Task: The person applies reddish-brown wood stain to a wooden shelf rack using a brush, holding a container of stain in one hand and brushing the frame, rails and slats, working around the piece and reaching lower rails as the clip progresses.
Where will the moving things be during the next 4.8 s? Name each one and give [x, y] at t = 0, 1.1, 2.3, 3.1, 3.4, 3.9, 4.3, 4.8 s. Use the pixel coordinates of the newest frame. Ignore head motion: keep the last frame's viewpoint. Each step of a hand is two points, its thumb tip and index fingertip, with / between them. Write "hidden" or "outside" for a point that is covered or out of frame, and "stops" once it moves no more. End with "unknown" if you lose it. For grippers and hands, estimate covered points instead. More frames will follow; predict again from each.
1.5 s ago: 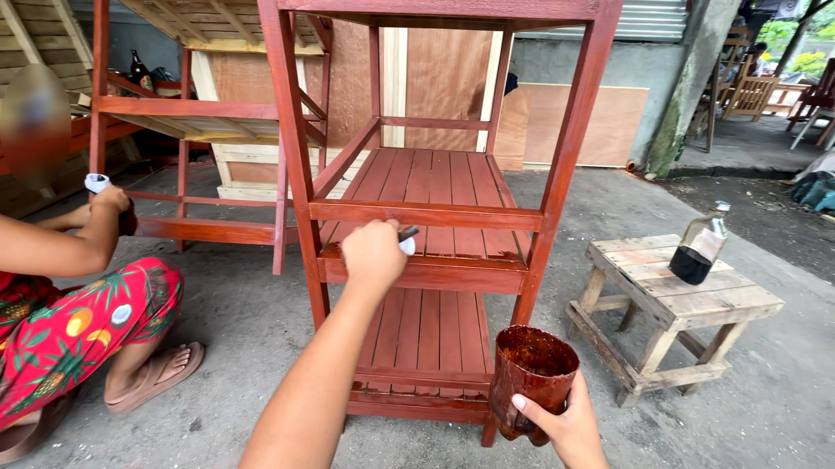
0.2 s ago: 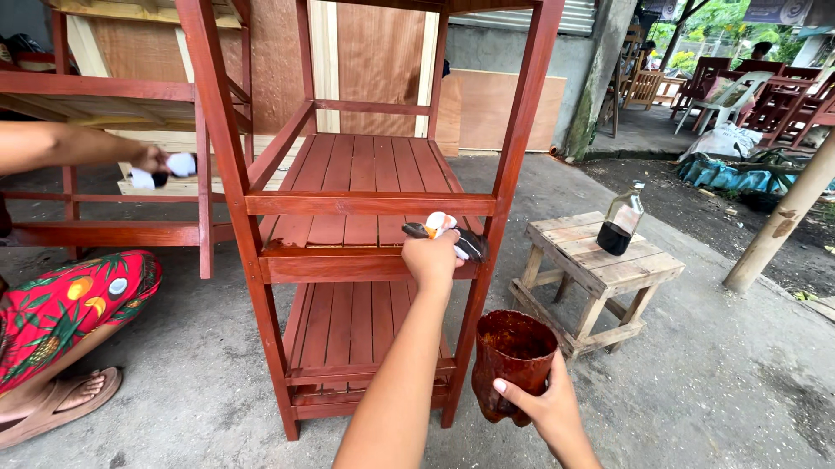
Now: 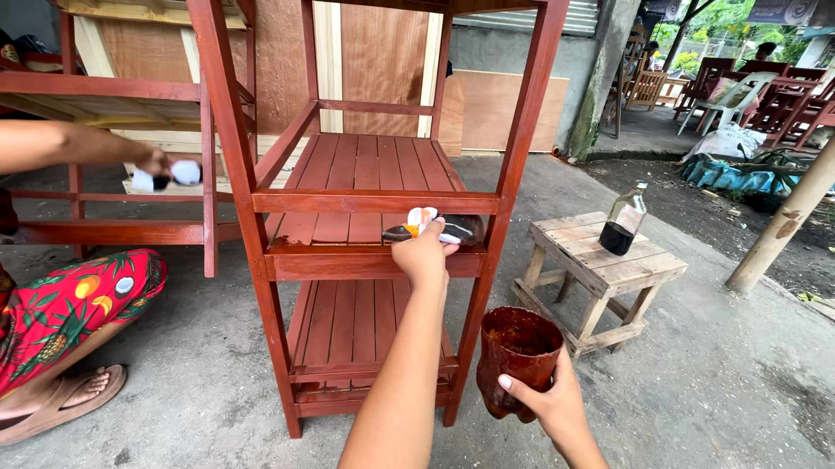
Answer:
paintbrush wrapped in white cloth: [432, 228] [342, 228] [291, 318] [350, 307] [273, 319] [426, 310] [494, 321] [407, 314]
cut plastic bottle stain container: [518, 362] [490, 353] [475, 354] [466, 355] [461, 356] [521, 368] [548, 381] [532, 381]
left hand: [441, 215]/[434, 216] [355, 220]/[334, 225] [300, 324]/[289, 307] [357, 328]/[352, 306] [286, 330]/[278, 316] [441, 325]/[433, 304] [498, 341]/[500, 320] [406, 325]/[403, 308]
right hand: [503, 377]/[532, 332] [479, 368]/[505, 326] [459, 368]/[487, 327] [438, 368]/[465, 319] [436, 370]/[468, 325] [499, 380]/[530, 342] [523, 389]/[557, 349] [514, 397]/[544, 355]

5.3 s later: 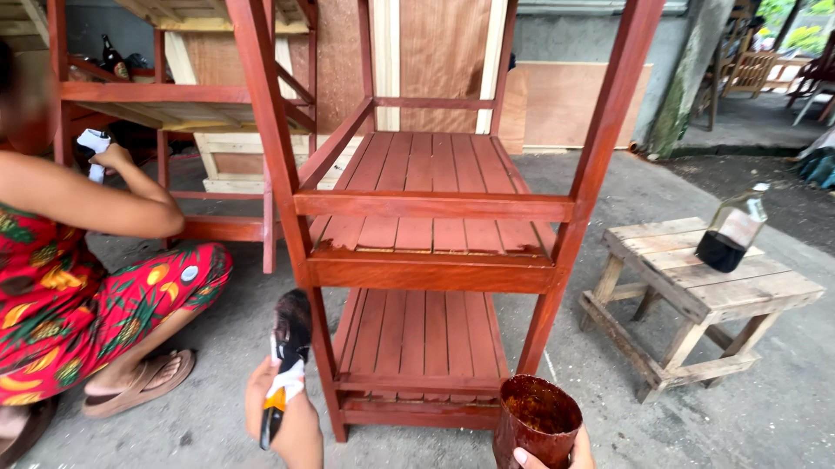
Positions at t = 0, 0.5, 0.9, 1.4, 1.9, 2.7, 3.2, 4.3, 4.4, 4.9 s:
paintbrush wrapped in white cloth: [287, 365] [365, 421] [362, 385] [473, 373] [496, 375] [368, 365] [380, 386] [498, 429] [486, 426] [372, 424]
cut plastic bottle stain container: [536, 423] [504, 461] outside outside outside outside outside outside outside outside
left hand: [294, 374]/[280, 364] [369, 434]/[366, 414] [361, 382]/[360, 369] [476, 371]/[469, 367] [505, 362]/[495, 365] [371, 367]/[361, 357] [395, 388]/[396, 381] [500, 468]/[503, 463] [488, 463]/[490, 459] [378, 448]/[378, 444]
right hand: [516, 441]/[548, 388] [476, 468]/[518, 414] outside/[519, 428] outside/[555, 443] outside/[592, 463] outside/[536, 446] outside/[523, 438] outside/[567, 458] outside/[563, 458] outside/[513, 458]

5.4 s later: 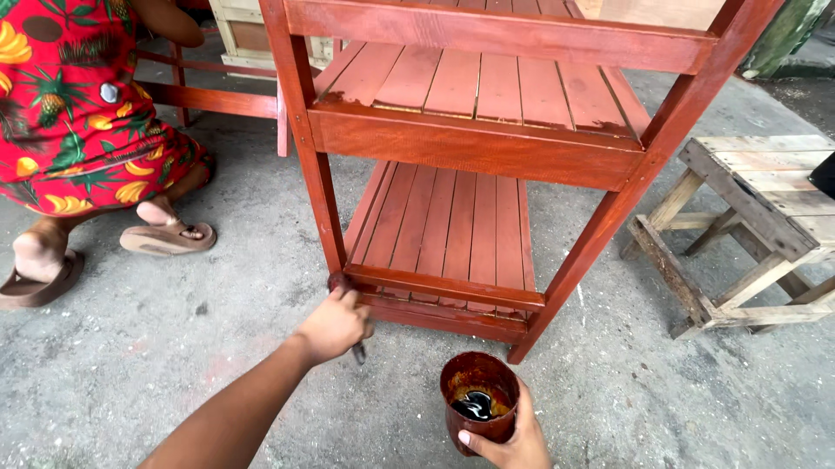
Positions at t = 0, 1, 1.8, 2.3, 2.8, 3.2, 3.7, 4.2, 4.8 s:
paintbrush wrapped in white cloth: [348, 310] [369, 313] [445, 324] [419, 313] [520, 333] [418, 316] [450, 325] [502, 362] [390, 345]
cut plastic bottle stain container: [479, 401] [541, 407] [550, 410] [554, 424] [592, 426] [571, 418] [571, 424] [579, 433] [547, 426]
left hand: [356, 332]/[358, 331] [375, 313]/[383, 300] [454, 329]/[451, 300] [424, 314]/[422, 296] [528, 331]/[520, 323] [420, 315]/[410, 294] [453, 330]/[455, 309] [494, 391]/[497, 391] [393, 363]/[396, 363]
right hand: [461, 429]/[500, 364] [521, 429]/[561, 380] [529, 431]/[569, 381] [534, 448]/[573, 394] [568, 442]/[614, 399] [549, 437]/[592, 400] [550, 445]/[597, 403] [557, 450]/[603, 413] [528, 447]/[570, 405]

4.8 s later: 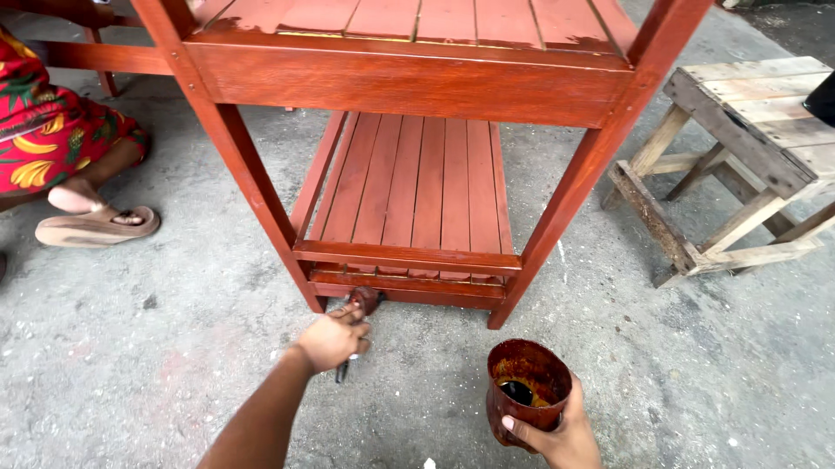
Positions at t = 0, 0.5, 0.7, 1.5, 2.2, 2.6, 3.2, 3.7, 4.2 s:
paintbrush wrapped in white cloth: [355, 323] [357, 317] [429, 320] [396, 318] [305, 327] [363, 318] [512, 350] [389, 328] [322, 341]
cut plastic bottle stain container: [527, 392] [510, 394] [539, 395] [552, 379] [521, 377] [534, 384] [607, 396] [550, 379] [507, 382]
left hand: [359, 343]/[363, 342] [374, 339]/[373, 340] [442, 344]/[441, 347] [394, 348]/[401, 351] [320, 349]/[315, 348] [387, 333]/[383, 335] [522, 385]/[516, 384] [393, 356]/[395, 356] [326, 368]/[332, 365]
right hand: [508, 416]/[550, 367] [492, 420]/[532, 366] [519, 425]/[563, 369] [529, 404]/[572, 359] [501, 403]/[545, 353] [512, 409]/[556, 361] [580, 422]/[633, 377] [527, 406]/[571, 361] [489, 411]/[529, 358]

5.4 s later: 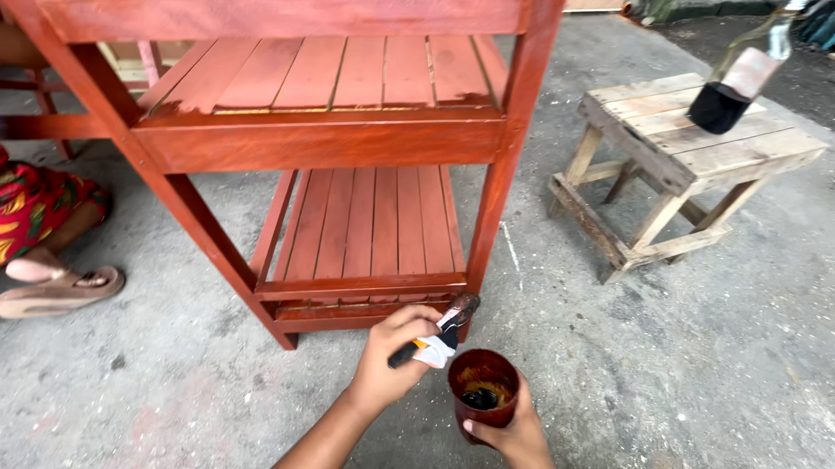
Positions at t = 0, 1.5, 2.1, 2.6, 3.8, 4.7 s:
paintbrush wrapped in white cloth: [437, 335] [479, 311] [490, 301] [472, 349] [469, 356] [481, 264]
cut plastic bottle stain container: [484, 393] [556, 382] [549, 386] [543, 396] [548, 400] [545, 344]
left hand: [439, 358]/[437, 332] [480, 336]/[482, 330] [495, 318]/[494, 320] [483, 368]/[485, 362] [471, 365]/[482, 355] [477, 283]/[482, 269]
right hand: [462, 419]/[502, 357] [531, 400]/[573, 367] [527, 404]/[567, 371] [519, 414]/[562, 376] [523, 420]/[571, 386] [511, 352]/[566, 305]

